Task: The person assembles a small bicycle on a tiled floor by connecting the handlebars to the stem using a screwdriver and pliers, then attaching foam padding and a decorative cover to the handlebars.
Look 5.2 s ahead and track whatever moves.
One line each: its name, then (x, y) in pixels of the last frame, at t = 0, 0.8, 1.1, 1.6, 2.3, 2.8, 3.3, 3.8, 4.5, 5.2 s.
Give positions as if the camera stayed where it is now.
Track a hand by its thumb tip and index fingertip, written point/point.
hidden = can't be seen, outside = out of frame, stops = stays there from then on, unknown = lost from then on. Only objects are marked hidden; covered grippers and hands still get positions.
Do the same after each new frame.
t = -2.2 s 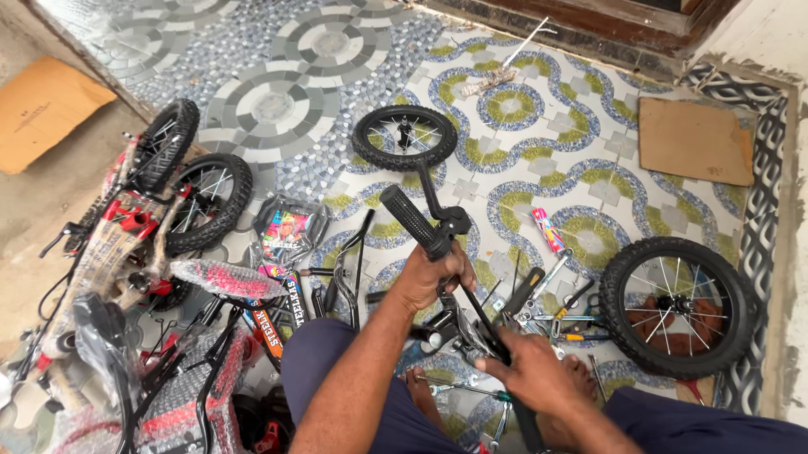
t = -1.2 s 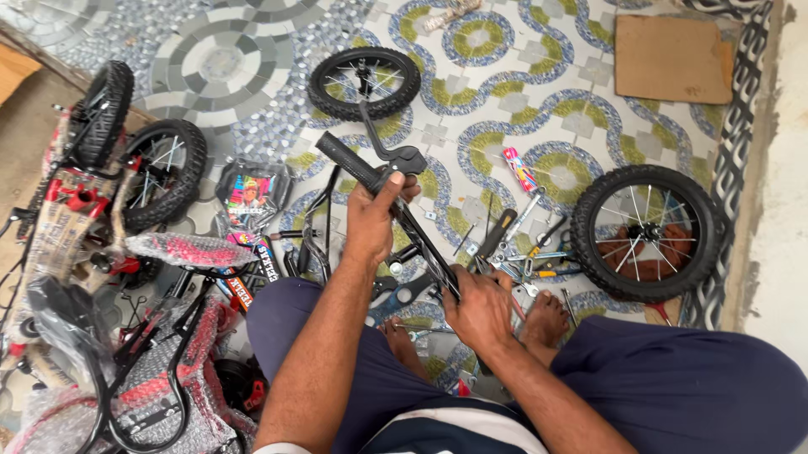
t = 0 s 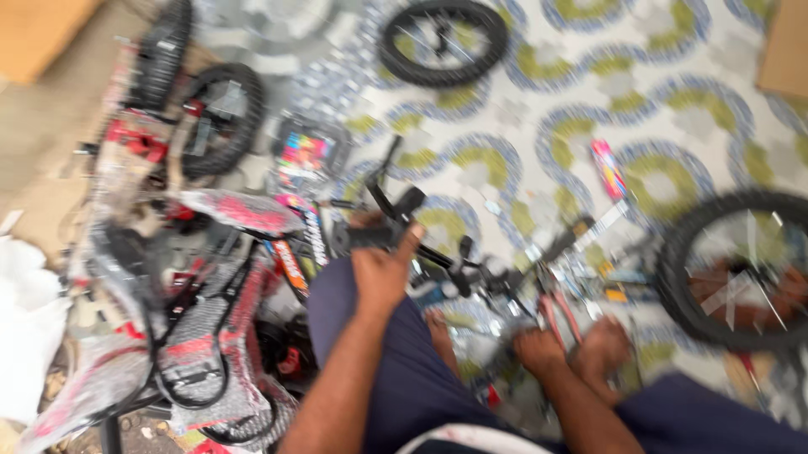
black handlebar with rubber grips and brake levers: (429, 253) (439, 265) (440, 268) (443, 275) (445, 280) (448, 280) (451, 277) (446, 281) (326, 189) (335, 221)
long screwdriver with teal handle: (511, 380) (497, 330) (502, 329) (504, 345) (513, 356) (521, 351) (527, 355) (516, 368) (501, 322) (502, 343)
left hand: (419, 231)/(386, 214) (406, 234)/(381, 223) (412, 235)/(385, 226) (426, 245)/(401, 235) (432, 256)/(406, 246) (437, 254)/(407, 243) (434, 254)/(407, 248) (428, 258)/(404, 249) (234, 193)/(249, 179) (385, 241)/(356, 237)
right hand: (521, 348)/(523, 346) (557, 385)/(552, 337) (580, 421)/(552, 323) (561, 417)/(553, 334) (570, 408)/(567, 356) (578, 396)/(580, 365) (577, 412)/(582, 380) (571, 417)/(567, 363) (534, 356)/(514, 324) (550, 411)/(549, 368)

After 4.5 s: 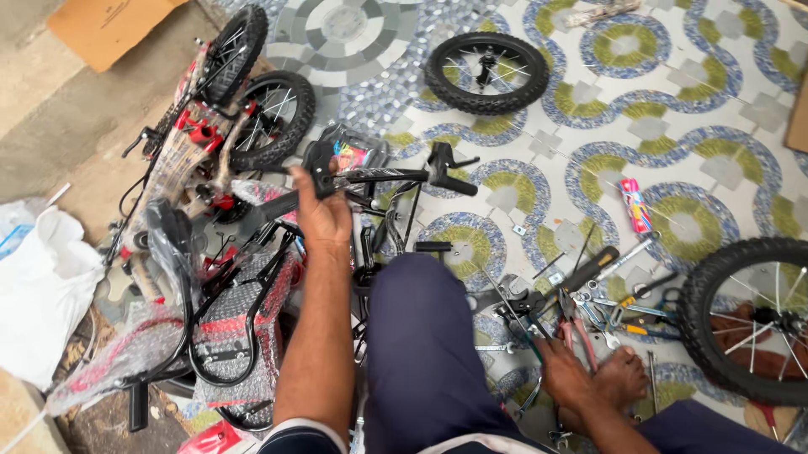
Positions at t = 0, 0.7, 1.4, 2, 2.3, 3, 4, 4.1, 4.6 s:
black handlebar with rubber grips and brake levers: (376, 177) (371, 217) stops
bare black handlebar without grips: (396, 224) (398, 206) (577, 157) (597, 234) (558, 268) (551, 272) stops
black brake lever: hidden hidden (476, 277) (476, 277) (476, 277) (487, 236) (594, 260) (600, 254) (493, 255)
left hand: (298, 170)/(309, 162) (413, 242)/(385, 237) (484, 208)/(455, 183) (563, 267)/(525, 250) (509, 280)/(492, 291) (477, 264)/(465, 250) (569, 296)/(559, 272) (566, 298)/(560, 273) (506, 288)/(505, 279)
right hand: (549, 363)/(531, 331) (567, 402)/(568, 361) (599, 304)/(605, 267) (599, 303)/(614, 281) (583, 314)/(593, 295) (573, 313)/(581, 294) (579, 283)/(568, 278) (583, 286)/(569, 283) (525, 305)/(536, 314)

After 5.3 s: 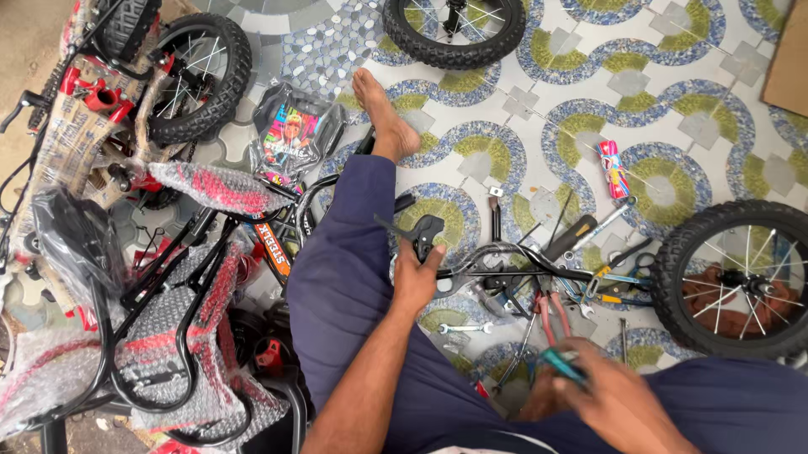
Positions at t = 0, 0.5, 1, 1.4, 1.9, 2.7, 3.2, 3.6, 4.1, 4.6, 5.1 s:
long screwdriver with teal handle: (543, 347) (520, 333) (522, 347) (519, 340) (529, 344) (609, 287) (549, 367) (537, 365) (582, 362) (547, 363) (553, 376)
black brake lever: (420, 233) (430, 239) (441, 241) (445, 243) (447, 245) (472, 213) stops
black brake lever: (495, 285) (495, 285) (495, 285) (495, 285) (495, 285) (495, 285) (500, 282) (504, 279) (470, 254) (458, 260) (470, 267)
left hand: (441, 249)/(426, 230) (450, 251)/(428, 235) (460, 252)/(435, 231) (458, 257)/(434, 239) (459, 256)/(434, 244) (458, 247)/(443, 235) (496, 284)/(494, 278) (488, 286)/(487, 275) (476, 272)/(461, 257) (466, 278)/(445, 261) (472, 286)/(452, 270)
right hand: (556, 387)/(558, 347) (562, 385)/(556, 348) (566, 374)/(548, 364) (556, 383)/(541, 355) (551, 394)/(558, 360) (628, 312)/(625, 299) (569, 387)/(559, 366) (560, 388)/(554, 370) (596, 386)/(592, 357) (585, 421)/(584, 386) (589, 433)/(589, 386)

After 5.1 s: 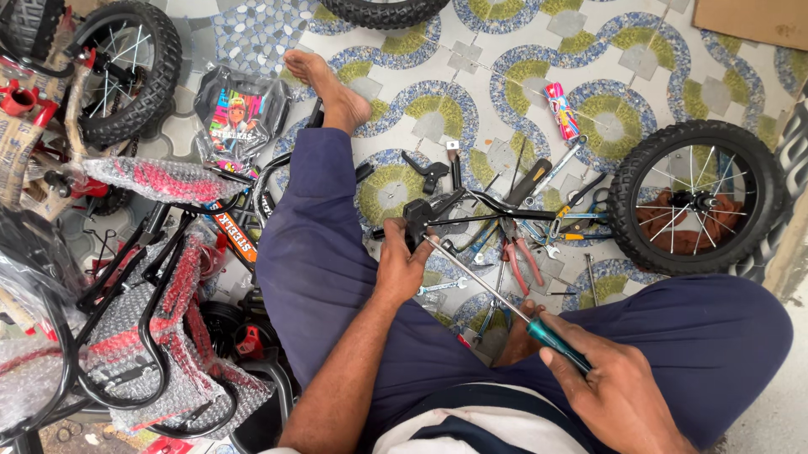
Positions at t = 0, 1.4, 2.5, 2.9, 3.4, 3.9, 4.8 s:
long screwdriver with teal handle: (509, 306) (460, 290) stops
bare black handlebar without grips: (470, 208) (470, 208) (427, 260) (407, 361) (411, 380) (413, 389) (337, 291)
black brake lever: (422, 214) (493, 229) (683, 287) (592, 352) (557, 368) (555, 414) (379, 241)
left hand: (432, 239)/(411, 226) (496, 262)/(478, 240) (563, 313)/(516, 269) (504, 397)/(467, 368) (499, 420)/(468, 387) (496, 428)/(463, 401) (362, 307)/(347, 296)
right hand: (548, 356)/(546, 313) (494, 257)/(484, 244) (724, 259)/(640, 272) (622, 322)/(559, 349) (554, 343)/(538, 380) (532, 423)/(524, 400) (494, 257)/(502, 248)

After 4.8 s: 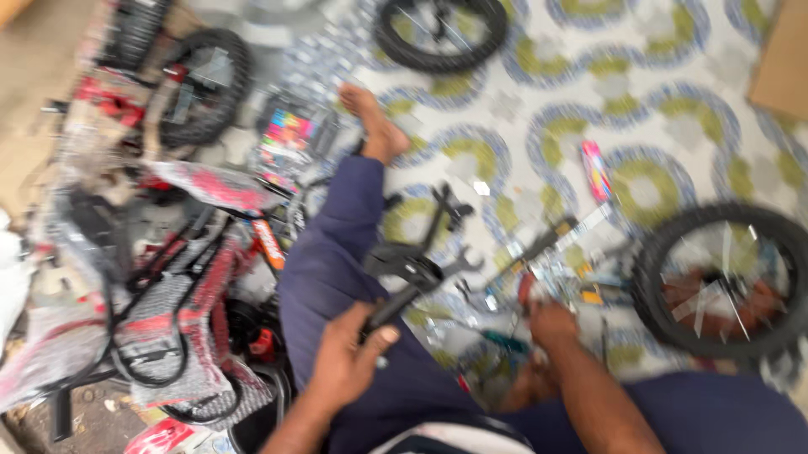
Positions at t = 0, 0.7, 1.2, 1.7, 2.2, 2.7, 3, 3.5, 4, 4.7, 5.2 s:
bare black handlebar without grips: (372, 309) (360, 317) (361, 324) (351, 312) (351, 312) (349, 336) (347, 338) (347, 346) (345, 349) (349, 344) (338, 348)
black brake lever: (423, 269) (411, 272) (407, 288) (381, 275) (380, 260) (403, 278) (400, 282) (396, 290) (386, 295) (384, 292) (368, 302)
pliers with pink handles: (545, 303) (639, 240) (470, 302) (599, 240) (527, 246) (475, 277) (502, 246) (471, 272) (462, 282) (462, 283) (470, 264)
left hand: (394, 328)/(381, 315) (397, 342)/(380, 329) (401, 342)/(378, 336) (387, 337)/(361, 332) (376, 333)/(359, 309) (386, 347)/(377, 336) (387, 348)/(377, 336) (387, 357)/(385, 336) (385, 364)/(384, 336) (389, 354)/(385, 337) (388, 360)/(397, 344)
right hand: (526, 307)/(535, 300) (561, 265)/(571, 234) (470, 309)/(460, 273) (513, 282)/(516, 251) (501, 264)/(508, 238) (440, 285)/(447, 274) (438, 290)/(442, 284) (448, 275)/(456, 261) (438, 295)/(439, 279) (441, 287)/(448, 278) (449, 286)/(447, 276)

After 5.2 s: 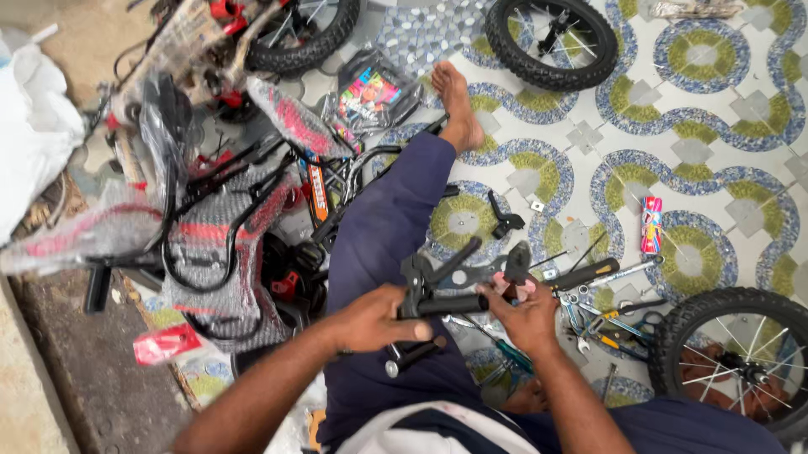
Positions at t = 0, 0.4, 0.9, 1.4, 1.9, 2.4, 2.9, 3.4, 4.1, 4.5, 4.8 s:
black brake lever: (420, 282) (421, 289) (422, 304) (417, 311) (417, 315) (412, 317) (419, 321) (416, 314) (412, 296) stops
pliers with pink handles: (515, 275) (513, 315) (571, 346) (575, 347) (578, 347) (571, 358) (572, 360) (573, 350) (571, 344) (570, 348) (564, 345)
left hand: (432, 343)/(435, 331) (452, 345)/(419, 296) (452, 354)/(432, 304) (444, 366)/(426, 313) (442, 368)/(425, 319) (440, 367)/(421, 320) (445, 370)/(424, 321) (443, 365)/(426, 316) (435, 348)/(426, 296) (437, 345)/(416, 303) (436, 346)/(416, 303)
right hand: (487, 291)/(488, 280) (488, 331)/(510, 315) (580, 387)/(580, 358) (623, 365)/(619, 341) (636, 353)/(655, 331) (615, 372)/(622, 317) (614, 375)/(640, 351) (633, 361)/(634, 315) (631, 372)/(616, 310) (600, 371)/(616, 338) (602, 367)/(622, 340)

